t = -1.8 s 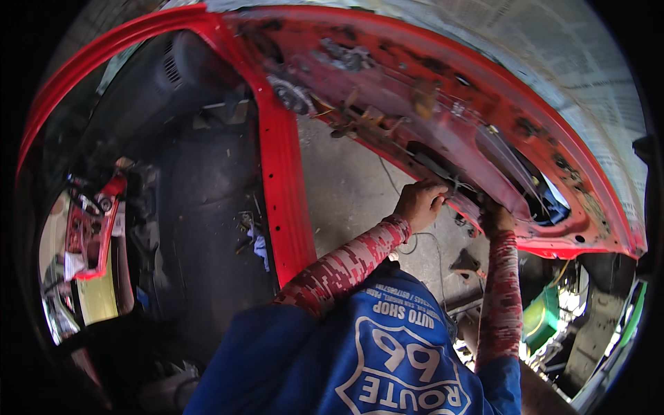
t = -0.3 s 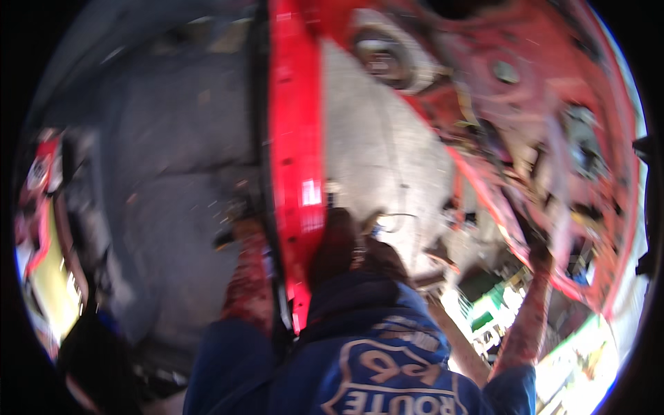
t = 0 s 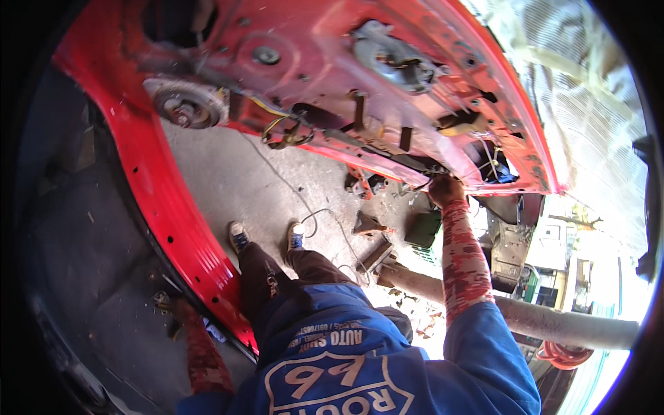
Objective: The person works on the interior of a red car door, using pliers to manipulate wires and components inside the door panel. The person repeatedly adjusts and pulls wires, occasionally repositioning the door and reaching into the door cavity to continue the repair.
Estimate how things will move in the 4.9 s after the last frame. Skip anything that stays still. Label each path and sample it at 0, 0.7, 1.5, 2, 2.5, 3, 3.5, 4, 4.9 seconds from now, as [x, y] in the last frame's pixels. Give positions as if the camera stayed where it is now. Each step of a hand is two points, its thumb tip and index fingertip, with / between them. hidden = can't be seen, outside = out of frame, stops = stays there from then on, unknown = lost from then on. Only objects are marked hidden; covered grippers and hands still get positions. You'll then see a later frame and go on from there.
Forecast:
screwdriver with amber handle: hidden hidden [423, 187] [428, 180] [443, 188] [435, 179] [427, 179] [422, 181] [420, 173]
black-taped wiring harness: [423, 168] [420, 185] [428, 179] [431, 179] stops
left hand: [183, 290]/[181, 289] [178, 281]/[168, 277] [416, 196]/[417, 184] [417, 181]/[431, 169] [437, 192]/[444, 180] [432, 184]/[433, 172] [422, 184]/[427, 172] [421, 188]/[412, 185] [413, 184]/[417, 171]
right hand: [445, 172]/[444, 174] [436, 181]/[434, 172] [428, 183]/[429, 168] [431, 186]/[429, 171] [432, 181]/[428, 170] [429, 177]/[426, 165] [428, 180]/[424, 168] [445, 180]/[432, 172] [440, 175]/[432, 168]

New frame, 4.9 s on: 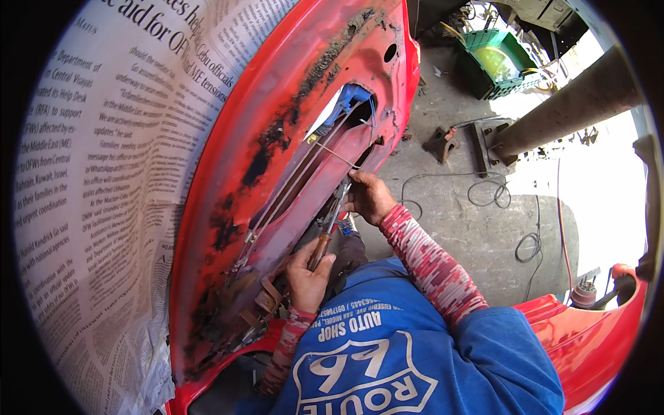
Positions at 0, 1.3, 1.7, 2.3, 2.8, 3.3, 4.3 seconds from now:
screwdriver with amber handle: [327, 231] [326, 221] [324, 222] [331, 228] [337, 228] [307, 229] [325, 208]
left hand: [331, 257]/[323, 239] [313, 247]/[318, 217] [315, 247]/[312, 220] [329, 246]/[325, 227] [324, 251]/[324, 226] [319, 251]/[308, 250] [342, 228]/[327, 221]
right hand: [352, 171]/[340, 180] [344, 190]/[336, 190] [358, 177]/[340, 191] [358, 172]/[351, 194] [352, 174]/[346, 194] [355, 192]/[347, 189] [365, 192]/[361, 190]

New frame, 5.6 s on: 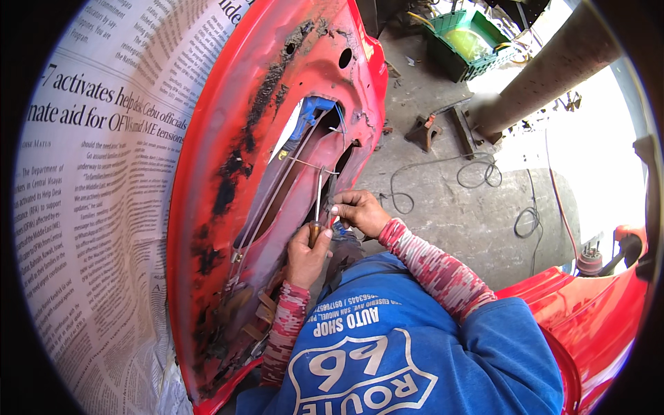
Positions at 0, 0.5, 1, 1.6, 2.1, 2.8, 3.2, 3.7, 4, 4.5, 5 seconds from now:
black-taped wiring harness: [331, 197] [334, 194] [335, 191] [340, 190] [333, 193] [342, 186] [335, 193] [333, 188] [332, 189] stops
right hand: [332, 209]/[330, 209] [343, 201]/[346, 197] [368, 167]/[376, 182] [345, 197]/[351, 201] [354, 175]/[365, 190] [358, 180]/[365, 187] [352, 173]/[356, 188] [338, 196]/[334, 195] [334, 194]/[335, 198] [359, 173]/[361, 172] [334, 197]/[325, 198]

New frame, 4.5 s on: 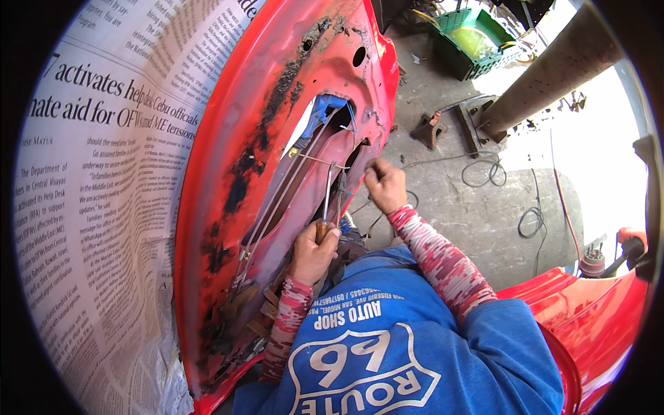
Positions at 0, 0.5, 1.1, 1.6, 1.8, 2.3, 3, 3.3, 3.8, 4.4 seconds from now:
screwdriver with amber handle: [325, 213] [327, 212] [332, 221] [335, 205] [334, 205] [343, 210] [340, 205] [333, 204] [340, 203] [343, 207]
left hand: [337, 230]/[337, 234] [338, 231]/[339, 233] [333, 228]/[331, 218] [341, 213]/[334, 210] [343, 213]/[332, 212] [347, 221]/[337, 217] [347, 217]/[345, 221] [343, 216]/[343, 219] [347, 214]/[337, 225] [349, 218]/[340, 227]
right hand: [367, 171]/[369, 170] [342, 195]/[333, 196] [355, 196]/[347, 196] [346, 191]/[340, 197] [337, 191]/[337, 192] [340, 188]/[334, 190] [341, 195]/[337, 187] [350, 196]/[338, 189] [358, 197]/[350, 189] [388, 129]/[388, 125]

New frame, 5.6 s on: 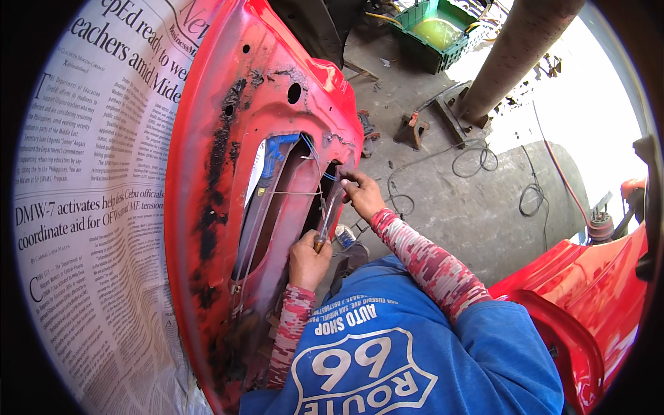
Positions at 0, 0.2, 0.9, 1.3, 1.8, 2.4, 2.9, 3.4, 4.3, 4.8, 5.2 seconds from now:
screwdriver with amber handle: [325, 228] [324, 230] [333, 236] [330, 236] [320, 225] [312, 223] [322, 223] [312, 221] [313, 224] [316, 225] [322, 224]
right hand: [344, 183]/[343, 178] [326, 178]/[320, 178] [317, 169]/[311, 166] [317, 175]/[314, 173] [331, 204]/[330, 203] [335, 212]/[335, 218] [338, 212]/[336, 216] [340, 211]/[337, 214] [336, 194]/[339, 204] [360, 161]/[367, 166] [329, 217]/[334, 219]

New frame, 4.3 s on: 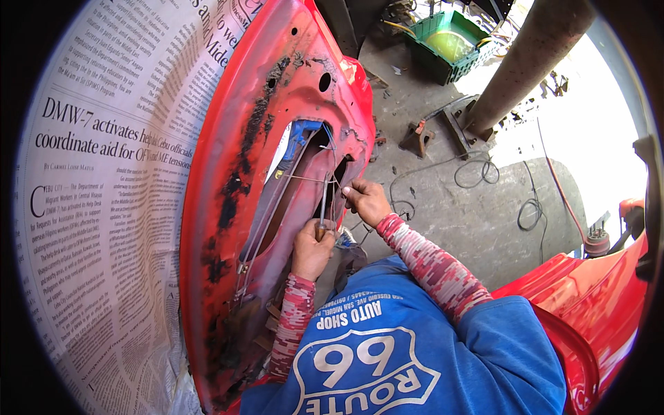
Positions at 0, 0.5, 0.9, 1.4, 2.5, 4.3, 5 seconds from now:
screwdriver with amber handle: [322, 216] [324, 217] [329, 217] [320, 217] [321, 219] [307, 210] [308, 213]
right hand: [346, 188]/[347, 199] [372, 158]/[378, 163] [338, 210]/[342, 212] [340, 206]/[335, 211] [337, 196]/[332, 205] [331, 193]/[332, 201] [332, 191]/[334, 200]

